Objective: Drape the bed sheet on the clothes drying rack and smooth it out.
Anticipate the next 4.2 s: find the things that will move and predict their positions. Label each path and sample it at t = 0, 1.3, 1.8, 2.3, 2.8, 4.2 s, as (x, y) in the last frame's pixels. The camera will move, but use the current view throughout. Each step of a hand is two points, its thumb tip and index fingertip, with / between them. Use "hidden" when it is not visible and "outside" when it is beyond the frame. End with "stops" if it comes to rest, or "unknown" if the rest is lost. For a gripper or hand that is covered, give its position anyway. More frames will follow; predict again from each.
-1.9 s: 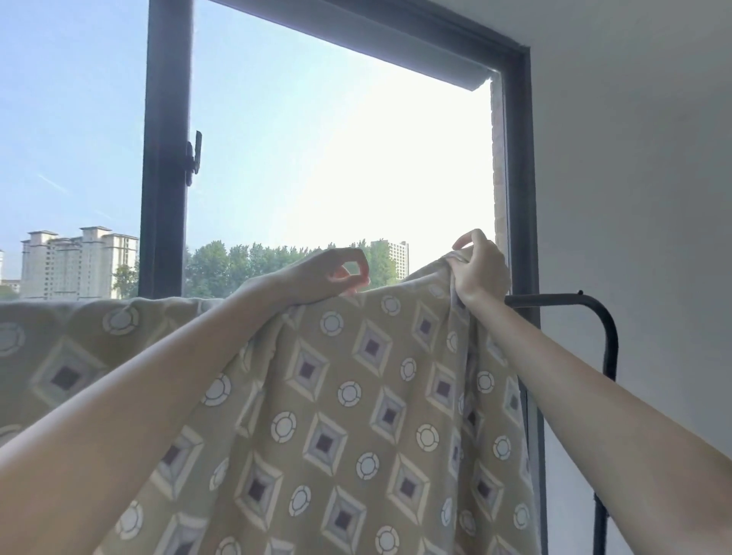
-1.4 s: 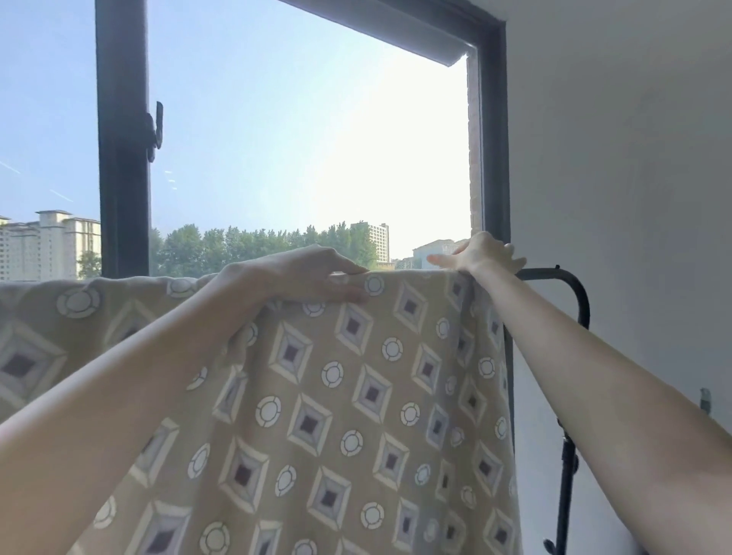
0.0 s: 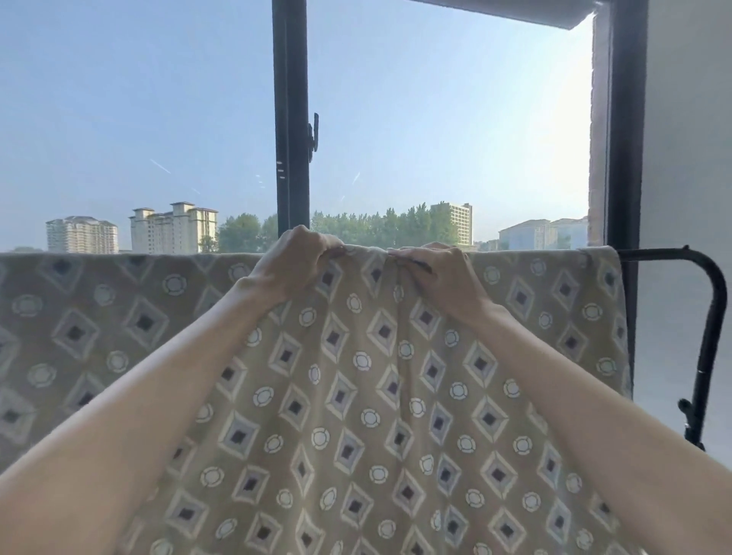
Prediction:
beige diamond-patterned bed sheet: (332, 395) (348, 366) (371, 374) (377, 375) (369, 378) (238, 391)
left hand: (337, 252)/(346, 249) (389, 263)/(378, 253) (397, 254)/(392, 247) (404, 252)/(398, 247) (372, 246)/(361, 259) (169, 241)/(182, 244)
right hand: (402, 260)/(393, 250) (411, 234)/(416, 250) (500, 250)/(488, 249) (554, 240)/(543, 251) (429, 246)/(419, 256) (285, 239)/(292, 249)

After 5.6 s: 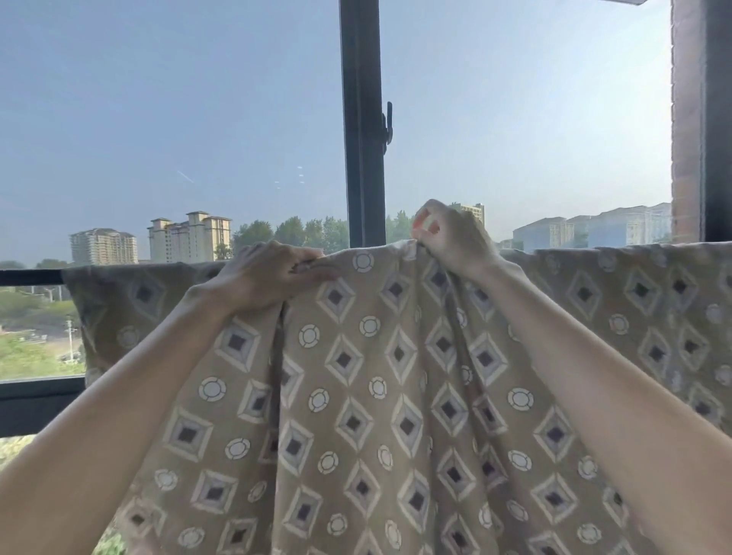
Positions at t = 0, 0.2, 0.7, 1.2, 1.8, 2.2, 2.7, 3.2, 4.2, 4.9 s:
beige diamond-patterned bed sheet: (383, 400) (386, 405) (356, 435) (312, 449) (294, 467) (273, 466) (266, 382) (256, 401) (362, 459) (586, 453)
left hand: (335, 268)/(328, 270) (330, 270)/(320, 282) (204, 281)/(198, 239) (129, 372)/(106, 380) (140, 380)/(141, 379) (73, 324)/(62, 345) (82, 221)/(65, 268) (55, 233)/(40, 238) (305, 296)/(323, 238) (664, 271)/(658, 231)
right hand: (415, 229)/(415, 231) (383, 248)/(378, 254) (297, 269)/(314, 260) (224, 273)/(237, 261) (224, 277)/(239, 267) (223, 253)/(235, 263) (243, 183)/(250, 206) (190, 206)/(204, 220) (447, 278)/(433, 249) outside

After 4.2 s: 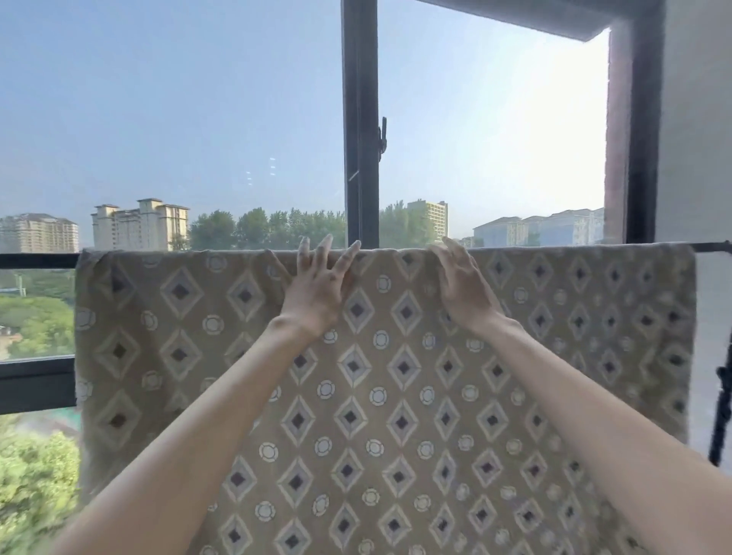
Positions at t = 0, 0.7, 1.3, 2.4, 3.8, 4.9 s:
beige diamond-patterned bed sheet: (383, 395) (534, 385) (598, 381) (612, 345) (604, 367) (595, 367)
left hand: (339, 277)/(353, 233) (586, 262)/(584, 235) (672, 255)/(658, 243) (715, 239)/(639, 251) (656, 240)/(618, 249) (629, 223)/(621, 229)
right hand: (443, 265)/(432, 244) (658, 287)/(641, 254) (731, 263)/outside (718, 189)/(713, 208) (703, 282)/(707, 302) outside/(722, 236)

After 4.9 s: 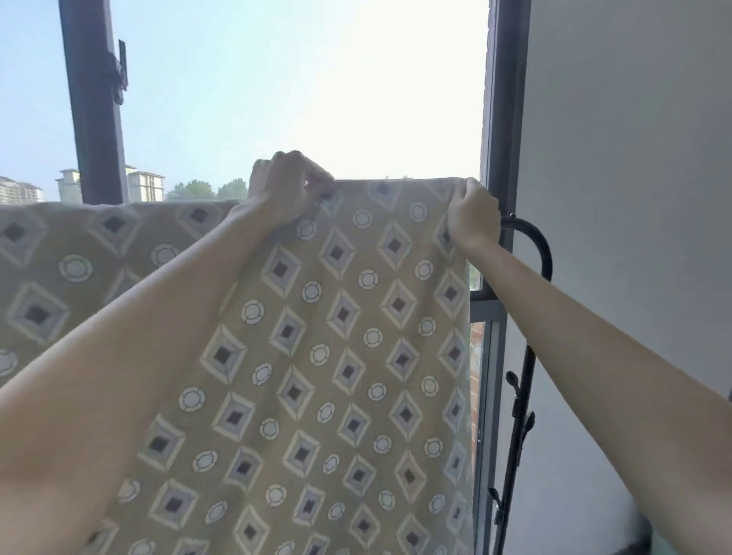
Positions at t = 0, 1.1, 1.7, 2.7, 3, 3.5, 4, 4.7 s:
beige diamond-patterned bed sheet: (263, 372) (170, 400) (18, 408) (32, 399) (33, 392) (24, 401) outside outside
left hand: (331, 183)/(331, 191) (180, 207)/(188, 222) (34, 205)/(52, 217) (54, 182)/(48, 194) (43, 193)/(47, 197) (22, 216)/(67, 195) (7, 210)/(52, 202) outside
right hand: (468, 181)/(454, 204) (282, 219)/(283, 208) (112, 208)/(123, 228) (102, 188)/(108, 202) (107, 204)/(118, 189) (161, 211)/(189, 232) (74, 230)/(75, 210) outside

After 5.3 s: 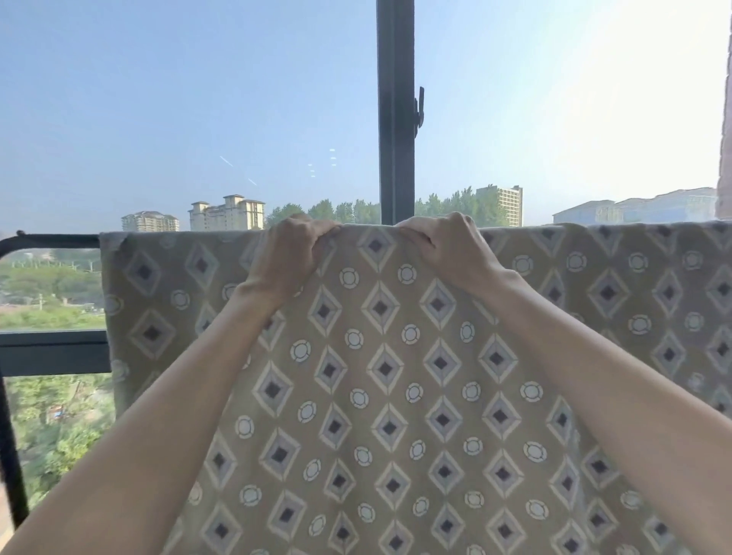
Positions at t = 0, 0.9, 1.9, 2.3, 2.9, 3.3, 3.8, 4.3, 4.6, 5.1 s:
beige diamond-patterned bed sheet: (400, 389) (377, 365) (307, 410) (293, 422) (280, 401) (269, 381) (263, 389) (335, 393) (385, 397) (435, 416)
left hand: (337, 226)/(336, 220) (324, 229)/(317, 241) (141, 279)/(142, 292) (97, 231)/(97, 262) (92, 201)/(34, 228) (59, 224)/(18, 226) (130, 201)/(139, 225) (195, 200)/(194, 214) (307, 200)/(299, 211) (321, 210)/(315, 240)
right hand: (403, 228)/(397, 228) (336, 245)/(341, 233) (233, 244)/(262, 238) (235, 240)/(244, 227) (210, 186)/(234, 220) (192, 215)/(205, 215) (202, 180)/(228, 195) (356, 230)/(364, 233) (423, 252)/(425, 231) (435, 235)/(426, 231)

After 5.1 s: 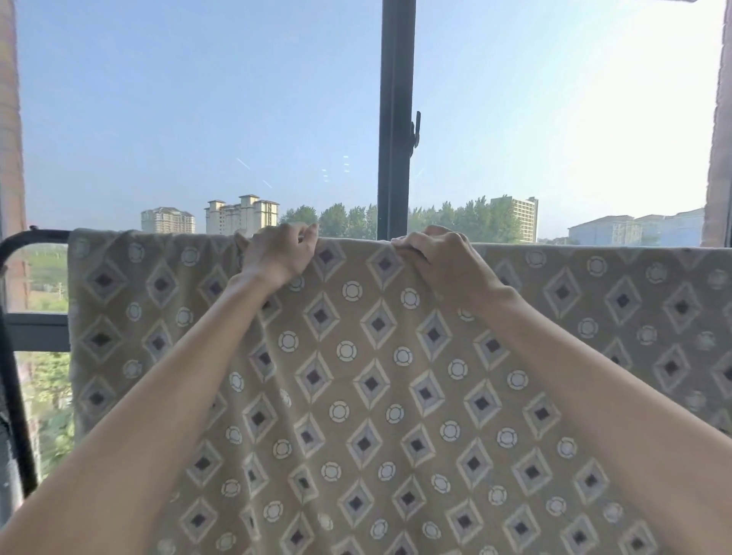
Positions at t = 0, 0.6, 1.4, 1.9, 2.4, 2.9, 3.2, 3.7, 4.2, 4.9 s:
beige diamond-patterned bed sheet: (395, 395) (373, 371) (387, 372) (381, 393) (383, 383) (409, 387) (461, 386) (516, 401) (514, 396) (525, 382)
left hand: (311, 222)/(307, 246) (327, 221)/(321, 232) (363, 221)/(342, 259) (357, 220)/(334, 262) (358, 221)/(341, 257) (479, 244)/(471, 243) (511, 236)/(483, 258) (500, 225)/(476, 270) (502, 222)/(481, 268) (636, 249)/(611, 248)
right hand: (401, 247)/(396, 243) (402, 216)/(396, 228) (475, 254)/(479, 240) (504, 262)/(505, 245) (512, 227)/(505, 234) (522, 208)/(522, 199) (579, 231)/(579, 220) (652, 265)/(654, 253) (682, 213)/(676, 214) (655, 204)/(656, 200)

